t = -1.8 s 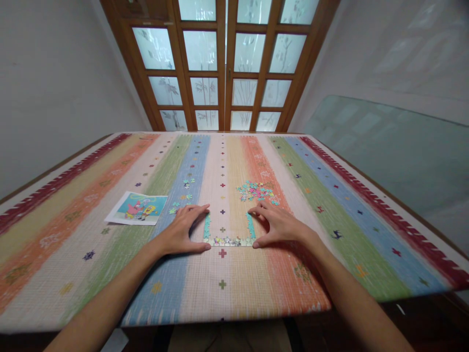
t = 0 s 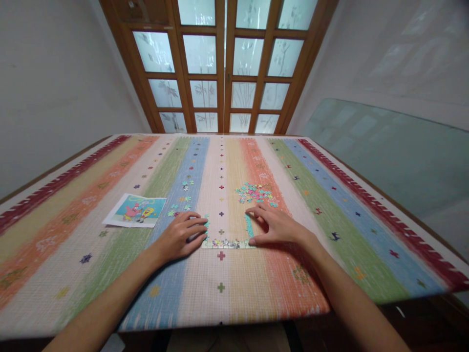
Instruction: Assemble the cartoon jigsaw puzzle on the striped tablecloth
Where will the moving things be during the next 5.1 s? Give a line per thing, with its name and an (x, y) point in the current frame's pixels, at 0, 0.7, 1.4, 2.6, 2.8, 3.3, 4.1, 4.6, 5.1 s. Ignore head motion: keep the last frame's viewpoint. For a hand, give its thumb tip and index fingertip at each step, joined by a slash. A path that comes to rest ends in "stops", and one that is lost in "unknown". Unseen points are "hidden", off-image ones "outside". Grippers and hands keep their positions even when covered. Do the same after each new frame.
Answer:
turquoise puzzle piece: (188, 198) (188, 198) hidden (186, 200) (188, 199) (198, 199) (210, 211) (212, 216) (211, 215)
left hand: (204, 235)/(209, 233) (204, 239)/(211, 231) (186, 214)/(195, 196) (193, 201)/(186, 206) (191, 201)/(187, 205) (201, 200)/(196, 202) (209, 208)/(209, 209) (211, 214)/(212, 216) (210, 213)/(212, 216)

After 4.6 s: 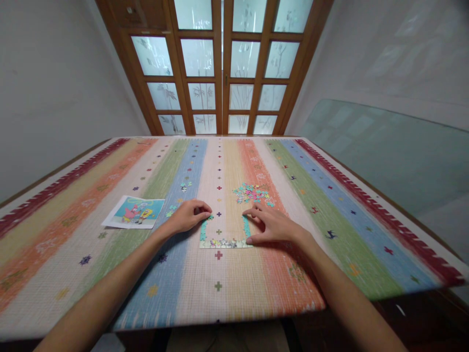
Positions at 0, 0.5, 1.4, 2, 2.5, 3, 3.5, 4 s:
left hand: (209, 214)/(210, 216) (208, 213)/(210, 217) (208, 244)/(211, 221) (208, 249)/(209, 220) (207, 248)/(208, 218) (166, 219)/(170, 213) (173, 215)/(171, 217) (175, 215)/(166, 218)

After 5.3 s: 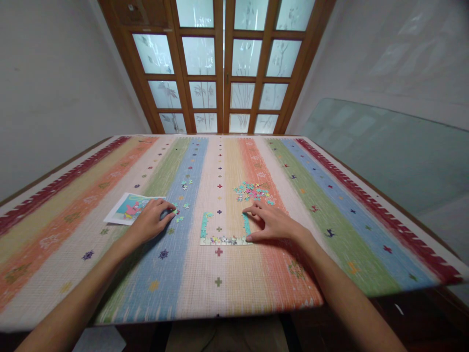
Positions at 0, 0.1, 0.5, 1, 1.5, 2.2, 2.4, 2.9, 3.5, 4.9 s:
turquoise puzzle piece: (189, 181) (189, 181) (189, 181) (189, 181) (189, 181) (188, 182) (189, 182) (194, 184) (200, 191) (215, 212)
left hand: (174, 214)/(174, 213) (176, 213)/(175, 213) (177, 212)/(178, 213) (189, 210)/(184, 211) (190, 208)/(193, 209) (191, 184)/(190, 182) (192, 182)/(191, 184) (192, 189)/(198, 185) (198, 191)/(198, 191) (216, 209)/(213, 212)

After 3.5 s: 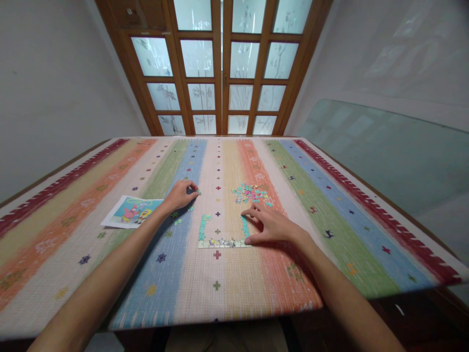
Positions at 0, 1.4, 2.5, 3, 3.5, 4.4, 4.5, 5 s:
turquoise puzzle piece: (199, 194) (213, 214) stops
left hand: (197, 194)/(197, 193) (214, 211)/(211, 214) (213, 221)/(211, 217) (212, 220)/(214, 218) (212, 221)/(215, 218) (209, 220)/(213, 220) (209, 220)/(213, 220) (192, 198)/(193, 192)

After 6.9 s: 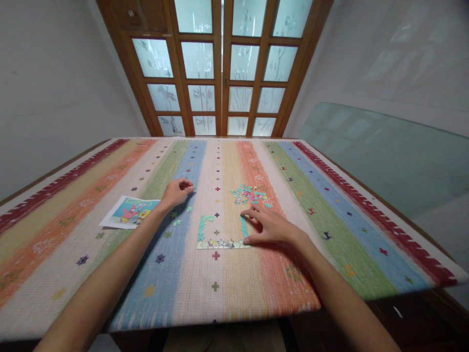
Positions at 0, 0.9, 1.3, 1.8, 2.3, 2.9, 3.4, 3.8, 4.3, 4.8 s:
turquoise puzzle piece: (193, 189) (218, 216) stops
left hand: (193, 189)/(193, 188) (216, 214)/(217, 216) (214, 215)/(216, 217) (216, 236)/(219, 224) (215, 226)/(219, 217) (218, 220)/(218, 219) (217, 220)/(217, 218) (215, 219)/(217, 218) (212, 229)/(215, 222) (215, 233)/(214, 221)

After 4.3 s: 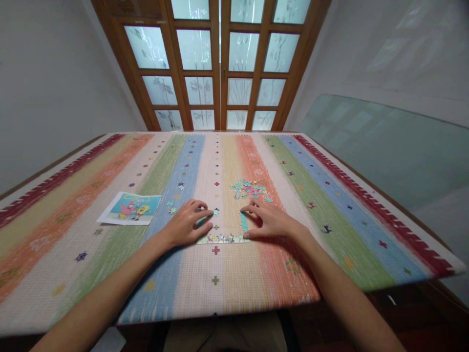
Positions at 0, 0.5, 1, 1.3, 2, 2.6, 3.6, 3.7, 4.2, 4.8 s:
turquoise puzzle piece: (216, 212) (216, 213) (216, 213) (216, 213) (216, 213) (216, 213) (215, 212) (215, 212) (215, 206) (216, 194)
left hand: (211, 224)/(214, 217) (214, 228)/(213, 216) (200, 246)/(203, 212) (202, 243)/(205, 213) (204, 243)/(208, 216) (206, 245)/(212, 219) (211, 246)/(215, 219) (211, 246)/(215, 219) (210, 244)/(214, 221) (176, 221)/(179, 203)
right hand: (244, 237)/(239, 214) (244, 237)/(239, 214) (247, 242)/(240, 214) (247, 240)/(240, 213) (247, 237)/(240, 214) (242, 223)/(242, 215) (218, 214)/(218, 214) (218, 214)/(218, 214) (218, 207)/(218, 208) (218, 197)/(215, 198)

